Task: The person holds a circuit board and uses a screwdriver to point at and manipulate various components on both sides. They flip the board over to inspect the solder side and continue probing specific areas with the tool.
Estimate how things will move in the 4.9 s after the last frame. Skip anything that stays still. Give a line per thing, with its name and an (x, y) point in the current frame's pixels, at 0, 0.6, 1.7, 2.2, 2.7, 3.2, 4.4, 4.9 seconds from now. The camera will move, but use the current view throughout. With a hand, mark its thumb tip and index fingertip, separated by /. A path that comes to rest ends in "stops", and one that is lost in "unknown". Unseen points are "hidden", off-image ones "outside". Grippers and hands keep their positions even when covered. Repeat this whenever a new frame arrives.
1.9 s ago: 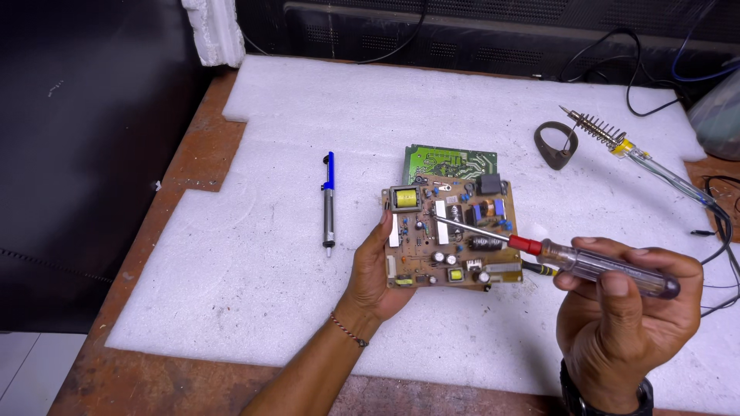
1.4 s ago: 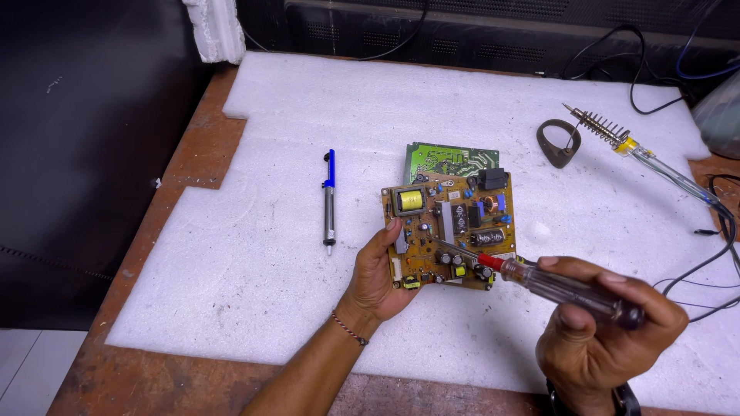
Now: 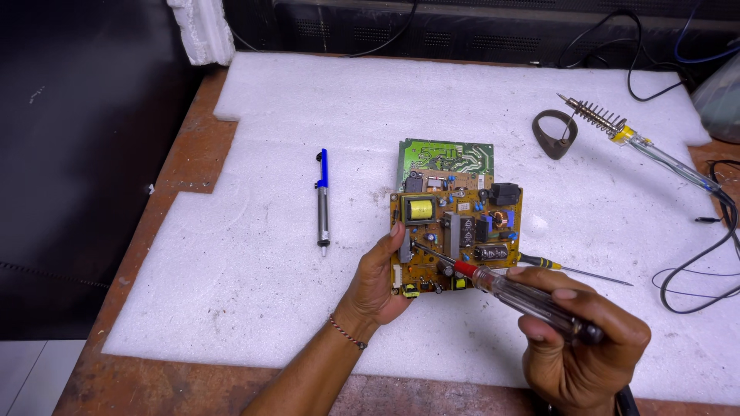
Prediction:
brown and green circuit board with yellow transformer: (456, 239) (459, 241) (463, 250) (466, 253) (467, 251) (468, 255) (461, 246) (463, 250)
clear-handled screwdriver with red collar: (509, 290) (517, 286) (536, 245) (530, 237) (533, 242) (530, 240) (546, 300) (555, 283)
left hand: (401, 227)/(425, 218) (403, 229)/(432, 216) (411, 232)/(436, 224) (415, 233)/(441, 225) (410, 229)/(434, 222) (415, 232)/(441, 227) (415, 233)/(440, 221) (415, 238)/(437, 227)
right hand: (535, 327)/(577, 305) (544, 322)/(586, 303) (590, 248)/(608, 236) (588, 234)/(595, 225) (586, 250)/(605, 236) (584, 236)/(593, 228) (581, 346)/(626, 337) (604, 325)/(648, 329)

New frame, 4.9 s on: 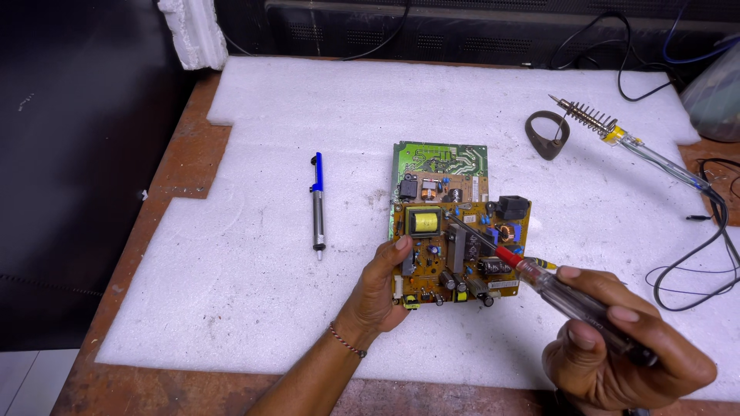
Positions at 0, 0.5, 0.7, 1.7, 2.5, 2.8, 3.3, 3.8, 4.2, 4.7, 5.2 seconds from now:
brown and green circuit board with yellow transformer: (458, 252) (462, 256) (461, 255) (446, 236) (424, 226) (428, 224) (438, 229) (456, 242) (472, 253) (471, 253) (448, 241)
clear-handled screwdriver with red collar: (547, 284) (584, 259) (582, 250) (492, 302) (535, 224) (563, 208) (546, 208) stops
left hand: (410, 240)/(432, 229) (411, 242)/(431, 237) (408, 240)/(431, 235) (388, 228)/(411, 218) (375, 224)/(398, 207) (374, 223)/(398, 205) (399, 264)/(376, 234) (413, 262)/(435, 249) (427, 290)/(410, 255) (421, 255)/(452, 243) (416, 258)/(416, 232)
right hand: (597, 325)/(640, 329) (636, 274)/(672, 270) (639, 256)/(666, 254) (470, 266)/(474, 273) (539, 249)/(510, 224) (546, 257)/(512, 234) (548, 227)/(536, 219) (443, 261)/(446, 251) (454, 267)/(452, 257) (455, 268)/(452, 251) (520, 241)/(533, 211)

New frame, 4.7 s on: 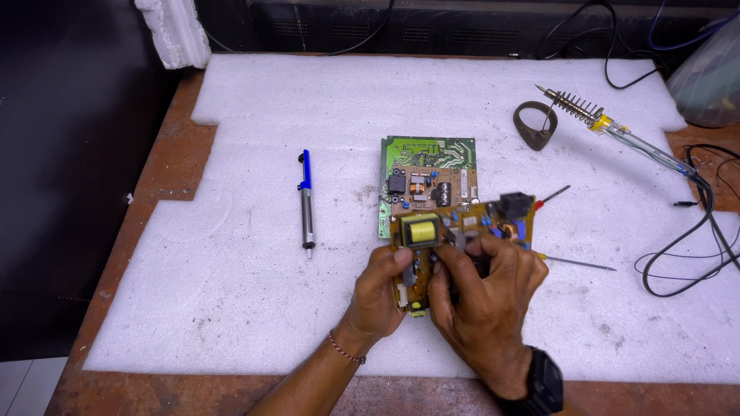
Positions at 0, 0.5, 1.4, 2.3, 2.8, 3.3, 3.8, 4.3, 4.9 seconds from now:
brown and green circuit board with yellow transformer: (460, 248) (437, 237) (437, 233) (473, 229) (451, 215) (455, 221) (450, 220) stops
left hand: (410, 252)/(441, 239) (404, 255)/(404, 229) (376, 259)/(372, 201) (399, 248)/(411, 237) (398, 235)/(378, 189) (406, 236)/(397, 198) (402, 236)/(399, 198) (397, 243)/(391, 194) (413, 256)/(394, 194)
right hand: (444, 264)/(441, 247) (507, 235)/(521, 204) (508, 237)/(489, 210) (544, 246)/(553, 214) (512, 233)/(529, 214) (442, 251)/(449, 227) (434, 257)/(437, 228) (417, 272)/(450, 205) (432, 262)/(448, 217)

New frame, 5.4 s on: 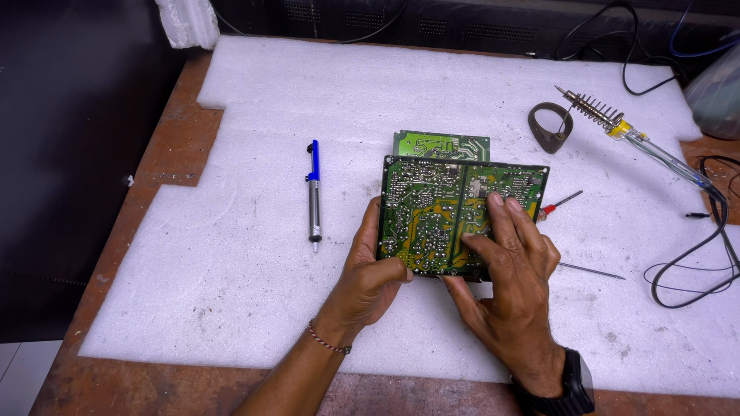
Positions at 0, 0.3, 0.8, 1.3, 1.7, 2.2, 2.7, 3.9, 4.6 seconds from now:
brown and green circuit board with yellow transformer: (460, 218) (461, 217) (464, 216) (463, 218) (465, 219) (465, 220) (430, 198) (447, 216) (446, 226)
black and yellow screwdriver: (570, 266) (570, 266) (570, 266) (570, 266) (570, 266) (570, 266) (570, 266) (555, 279) (543, 291)
left hand: (410, 276)/(408, 198) (407, 279)/(406, 193) (406, 283)/(410, 198) (408, 280)/(412, 198) (408, 282)/(412, 201) (410, 283)/(410, 200) (390, 254)/(373, 190) (406, 263)/(413, 207) (393, 253)/(408, 216)
right hand: (444, 267)/(468, 240) (447, 268)/(467, 237) (449, 271)/(457, 240) (436, 275)/(422, 262) (433, 276)/(433, 261) (435, 275)/(434, 264) (558, 262)/(555, 255) (525, 281)/(544, 274) (534, 285)/(508, 275)

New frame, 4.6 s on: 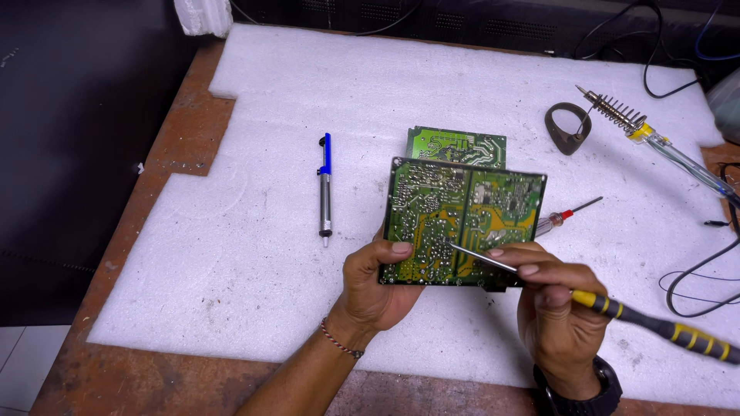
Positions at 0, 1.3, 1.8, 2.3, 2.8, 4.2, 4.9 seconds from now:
black and yellow screwdriver: (592, 300) (577, 290) (576, 292) (569, 289) (563, 306) (582, 297) (584, 287)
left hand: (407, 251)/(423, 214) (385, 223)/(425, 203) (386, 222)/(425, 202) (388, 220)/(431, 201) (384, 218)/(425, 199) (388, 222)/(433, 203) (390, 226)/(429, 210)
right hand: (556, 290)/(528, 278) (530, 281)/(508, 267) (527, 280)/(506, 270) (529, 280)/(503, 272) (524, 294)/(496, 285) (543, 282)/(519, 275) (549, 275)/(519, 265)

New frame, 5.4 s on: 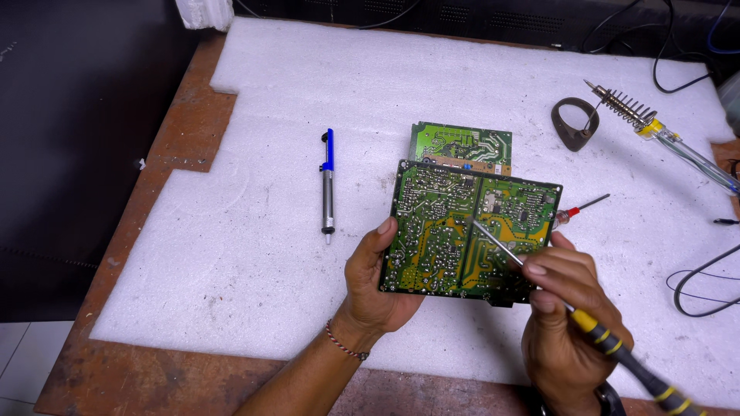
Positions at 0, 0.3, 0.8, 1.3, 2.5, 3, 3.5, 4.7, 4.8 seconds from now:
brown and green circuit board with yellow transformer: (471, 231) (475, 236) (479, 242) (481, 245) (481, 242) (495, 253) (497, 255) (490, 251) (485, 246)
black and yellow screwdriver: (584, 322) (523, 350) (515, 340) (541, 330) (621, 336) (601, 321) (596, 313) (656, 342) (690, 315)
left hand: (391, 224)/(432, 204) (399, 224)/(449, 207) (407, 224)/(453, 211) (418, 232)/(467, 226) (403, 226)/(443, 212) (432, 240)/(469, 237) (440, 244)/(481, 238) (411, 232)/(450, 222) (403, 226)/(442, 212)
right hand: (544, 297)/(530, 275) (494, 331)/(499, 319) (481, 312)/(474, 296) (503, 302)/(489, 283) (552, 297)/(560, 279) (529, 285)/(512, 278) (516, 276)/(501, 271) (595, 292)/(587, 276) (644, 268)/(642, 263)

